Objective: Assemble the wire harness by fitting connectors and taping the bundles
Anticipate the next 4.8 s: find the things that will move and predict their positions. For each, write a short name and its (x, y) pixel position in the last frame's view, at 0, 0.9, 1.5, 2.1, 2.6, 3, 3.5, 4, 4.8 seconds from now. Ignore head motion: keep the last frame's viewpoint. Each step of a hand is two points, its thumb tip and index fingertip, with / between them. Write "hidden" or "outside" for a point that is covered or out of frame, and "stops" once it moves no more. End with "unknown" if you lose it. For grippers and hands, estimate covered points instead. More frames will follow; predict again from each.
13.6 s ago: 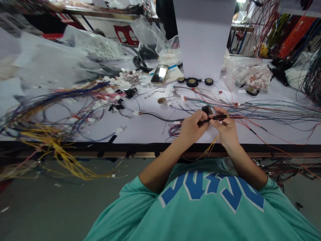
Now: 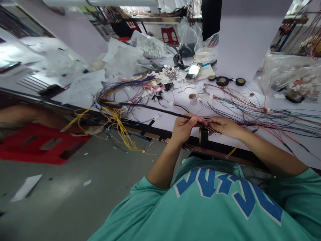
black tape roll: (203, 137) (210, 133) (207, 135) (203, 136) (209, 136) (212, 127) (213, 136) (217, 132) (219, 127)
wire harness with black connector: (197, 121) (195, 117) (194, 117) (202, 122) (203, 117) (205, 122) (209, 120) (206, 118) (210, 116)
left hand: (196, 117)/(199, 122) (195, 110)/(197, 117) (207, 118)/(204, 121) (211, 124)/(209, 124) (209, 113)/(207, 119) (212, 121)/(211, 126) (219, 121)/(216, 121) (216, 120)/(214, 123) (216, 115)/(214, 120)
right hand: (208, 125)/(203, 126) (205, 122)/(205, 129) (207, 136)/(200, 137) (209, 124)/(204, 124) (212, 147)/(207, 151) (215, 128)/(211, 129) (214, 125)/(215, 129) (218, 144)/(213, 141) (221, 139)/(209, 140)

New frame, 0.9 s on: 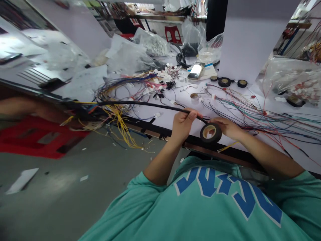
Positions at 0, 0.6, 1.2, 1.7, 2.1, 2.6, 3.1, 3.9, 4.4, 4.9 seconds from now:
black tape roll: (211, 133) (207, 135) (204, 136) (210, 136) (213, 127) (213, 136) (218, 132) (219, 128) (220, 125) (222, 126)
wire harness with black connector: (197, 116) (196, 117) (203, 122) (205, 116) (206, 122) (210, 120) (207, 118) (211, 116) (213, 119) (217, 114)
left hand: (198, 109)/(198, 117) (209, 118)/(205, 121) (212, 124)/(210, 124) (211, 113)/(208, 119) (214, 121)/(212, 126) (220, 121)/(217, 121) (217, 120)/(215, 124) (218, 115)/(215, 120) (221, 119)/(218, 124) (225, 115)/(221, 112)
right hand: (206, 122)/(206, 129) (207, 136)/(200, 136) (210, 124)/(205, 124) (213, 147)/(207, 151) (215, 128)/(211, 129) (215, 126)/(215, 129) (218, 144)/(213, 142) (221, 140)/(209, 140) (224, 124)/(219, 124) (224, 122)/(222, 121)

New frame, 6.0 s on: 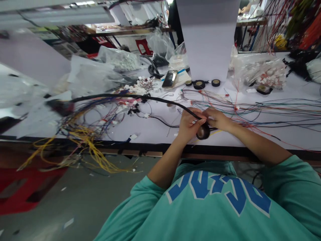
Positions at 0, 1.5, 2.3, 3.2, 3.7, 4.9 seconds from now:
black tape roll: (203, 131) (207, 128) (213, 116) (222, 124) (212, 124) (225, 122)
wire harness with black connector: (200, 118) (204, 117) (206, 118) (207, 115) (212, 110) (213, 116)
left hand: (206, 119)/(204, 119) (212, 118)/(209, 118) (213, 120)/(213, 122) (214, 115)/(210, 117) (217, 112)/(216, 115) (220, 119)/(216, 122)
right hand: (203, 120)/(200, 119) (209, 123)/(209, 121) (218, 119)/(212, 119) (219, 134)/(216, 125) (217, 118)/(214, 120) (222, 127)/(222, 120)

